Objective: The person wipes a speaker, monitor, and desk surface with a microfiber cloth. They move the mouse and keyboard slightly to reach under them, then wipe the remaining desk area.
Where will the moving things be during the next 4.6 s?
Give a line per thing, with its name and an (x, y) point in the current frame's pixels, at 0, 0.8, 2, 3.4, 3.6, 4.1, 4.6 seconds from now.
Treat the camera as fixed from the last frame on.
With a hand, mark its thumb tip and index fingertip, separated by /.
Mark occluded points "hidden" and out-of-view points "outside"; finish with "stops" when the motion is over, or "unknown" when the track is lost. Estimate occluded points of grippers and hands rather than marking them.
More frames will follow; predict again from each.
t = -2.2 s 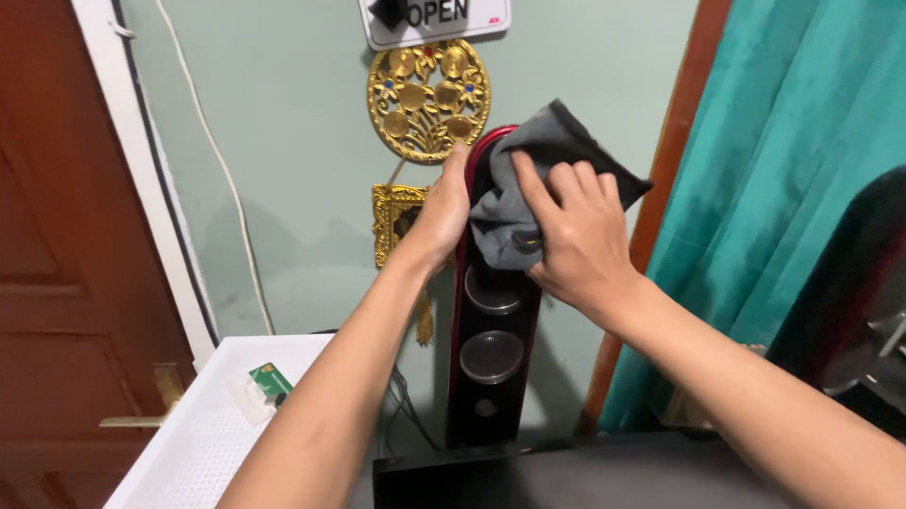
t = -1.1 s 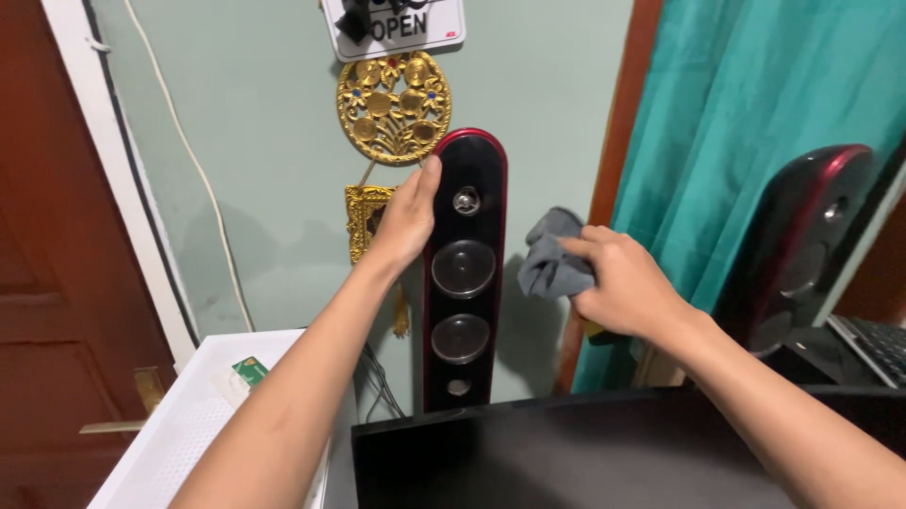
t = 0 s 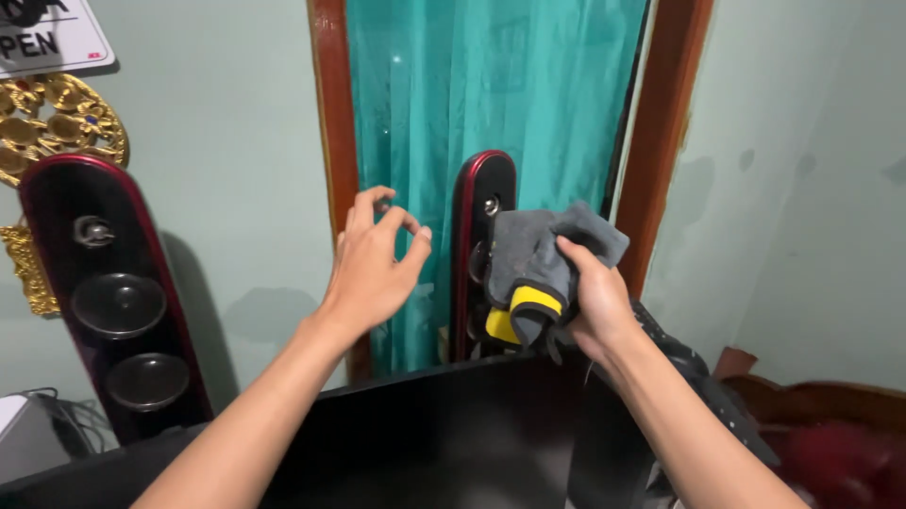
gray and yellow microfiber cloth: (545, 269) (556, 257) (616, 226) (634, 300) (618, 292) (605, 336) (605, 328)
left hand: (425, 235)/(412, 234) (479, 212)/(476, 218) (599, 190)/(576, 183) (585, 212)/(573, 208) (589, 220)/(579, 211) (599, 256)/(571, 253) (553, 335)/(534, 318)
right hand: (561, 241)/(545, 229) (626, 242)/(594, 239) (637, 162)/(635, 119) (670, 199)/(668, 194) (657, 224)/(640, 199) (593, 231)/(564, 233) (584, 220)/(579, 238)

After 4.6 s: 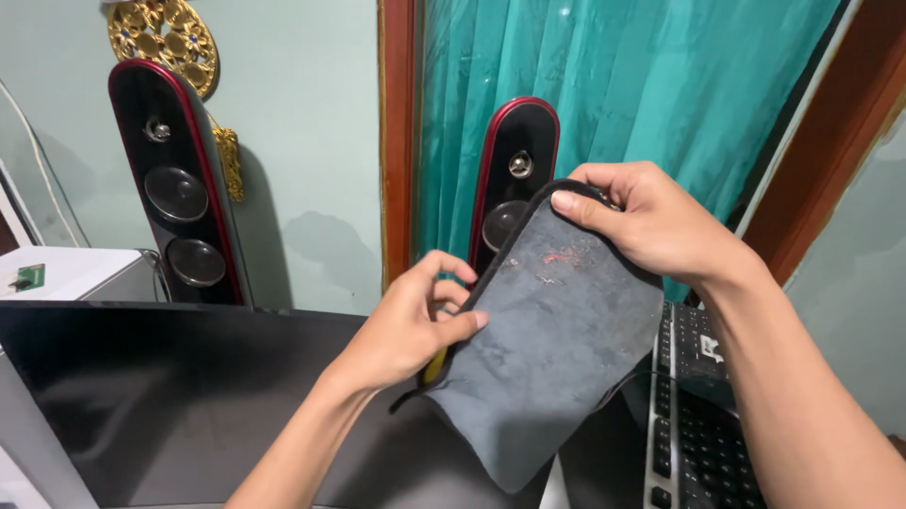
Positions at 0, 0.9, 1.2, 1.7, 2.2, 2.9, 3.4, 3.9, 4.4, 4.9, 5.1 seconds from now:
gray and yellow microfiber cloth: (545, 332) (400, 306) (377, 304) (360, 303) (424, 319) (557, 146) (506, 203) (516, 188) (506, 205) (502, 228) (485, 314)
left hand: (485, 320)/(472, 295) (354, 322)/(405, 299) (385, 341)/(416, 319) (288, 285)/(348, 258) (351, 268)/(402, 268) (475, 84)/(488, 95) (513, 94)/(533, 121) (504, 95)/(531, 114) (519, 81)/(542, 119) (534, 94)/(541, 112) (530, 93)/(538, 114)
right hand: (556, 201)/(555, 223) (426, 151)/(427, 170) (401, 159)/(378, 170) (440, 299)/(434, 310) (459, 295)/(442, 266) (534, 165)/(565, 134) (514, 253)/(508, 229) (514, 237)/(513, 207) (510, 249)/(510, 228) (521, 267)/(517, 251) (511, 346)/(502, 339)

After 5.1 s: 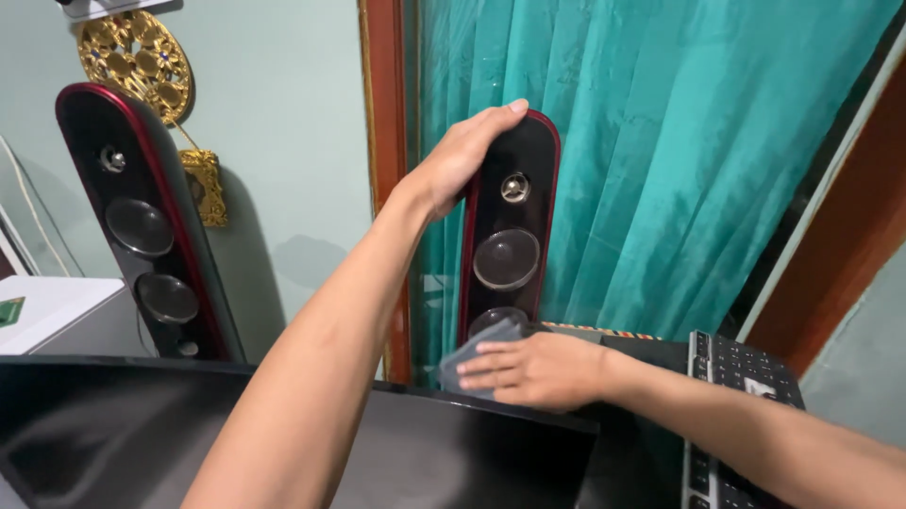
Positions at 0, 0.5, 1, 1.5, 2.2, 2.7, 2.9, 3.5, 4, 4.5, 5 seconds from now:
gray and yellow microfiber cloth: (481, 361) (499, 355) (551, 210) (557, 284) (568, 280) (515, 317) (556, 240) (540, 209) (622, 213) (514, 243) (536, 179)
left hand: (519, 105)/(532, 126) (517, 100)/(534, 128) (516, 106)/(530, 126) (516, 105)/(530, 124) (518, 107)/(531, 133) (521, 105)/(532, 127) (520, 109)/(531, 127) (518, 109)/(528, 125) (520, 110)/(528, 130) (484, 98)/(521, 126) (486, 114)/(519, 123)
right hand: (512, 399)/(501, 391) (523, 379)/(517, 368) (555, 259)/(558, 201) (552, 334)/(518, 287) (573, 328)/(537, 278) (524, 331)/(491, 277) (560, 239)/(558, 184) (539, 247)/(525, 188) (650, 174)/(620, 171) (532, 317)/(467, 262) (539, 260)/(491, 180)

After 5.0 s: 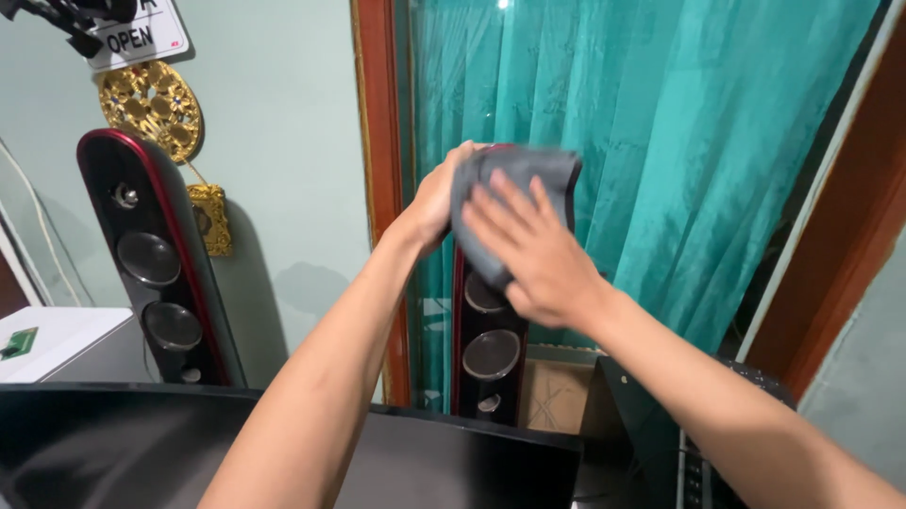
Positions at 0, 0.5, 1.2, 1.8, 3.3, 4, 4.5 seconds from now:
gray and yellow microfiber cloth: (510, 205) (514, 180) (477, 394) (415, 435) (302, 428) (13, 403) (17, 388)
left hand: (465, 144)/(498, 152) (464, 133)/(497, 140) (489, 150)/(483, 139) (305, 373)/(271, 405) (115, 384)/(122, 369) outside outside
right hand: (517, 281)/(467, 206) (508, 245)/(478, 169) (525, 403)/(483, 355) outside/(371, 408) (259, 481)/(263, 391) outside outside

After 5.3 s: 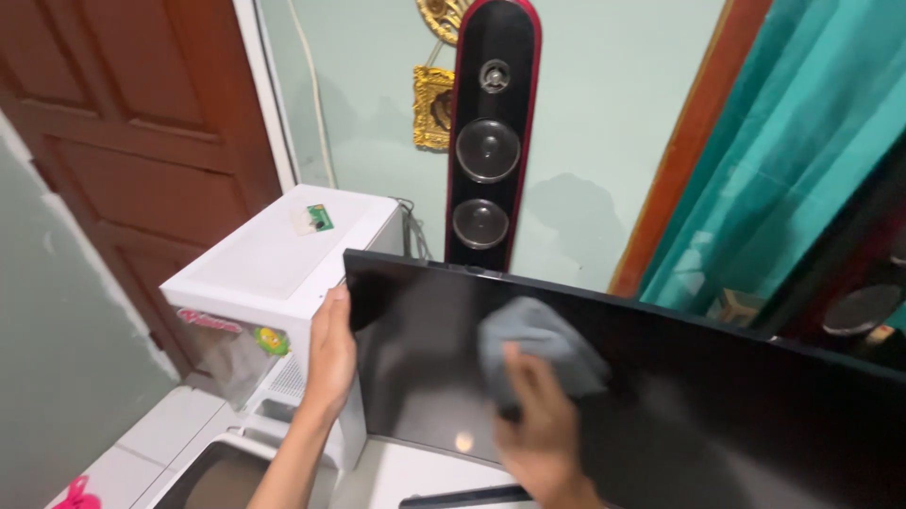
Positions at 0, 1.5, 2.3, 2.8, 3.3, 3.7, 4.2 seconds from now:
gray and yellow microfiber cloth: (538, 353) (572, 321) (693, 352) (810, 395) (802, 410) (786, 470) (902, 438)
left hand: (337, 292)/(350, 276) (449, 279)/(419, 232) (673, 299)/(653, 315) (771, 339)/(741, 347) (785, 349)/(756, 350) (788, 352)/(762, 351) (797, 355)/(763, 351)
right hand: (497, 405)/(508, 345) (540, 339)/(552, 302) (658, 368)/(676, 344) (759, 405)/(800, 387) (790, 445)/(796, 423) (820, 447)/(826, 438) (845, 428)/outside

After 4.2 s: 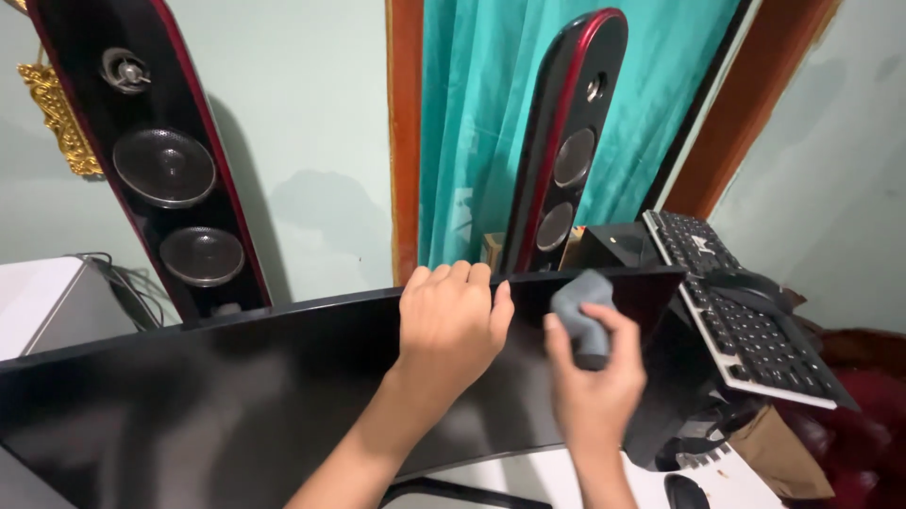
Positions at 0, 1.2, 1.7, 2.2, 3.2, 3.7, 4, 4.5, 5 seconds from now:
gray and yellow microfiber cloth: (583, 314) (517, 360) (521, 360) (519, 360) (540, 362) (626, 362) (622, 352) (654, 354) (623, 380)
left hand: (505, 285)/(483, 292) (510, 284)/(487, 292) (510, 283)/(488, 292) (511, 283)/(488, 294) (512, 283)/(489, 292) (578, 284)/(555, 285) (619, 283)/(594, 279) (623, 287)/(597, 283) (602, 301)/(589, 291)
right hand: (554, 323)/(588, 312) (535, 301)/(539, 300) (547, 297)/(550, 299) (543, 290)/(547, 296) (573, 301)/(576, 304) (674, 300)/(670, 308) (674, 290)/(674, 296) (696, 279)/(695, 286) (670, 326)/(672, 331)

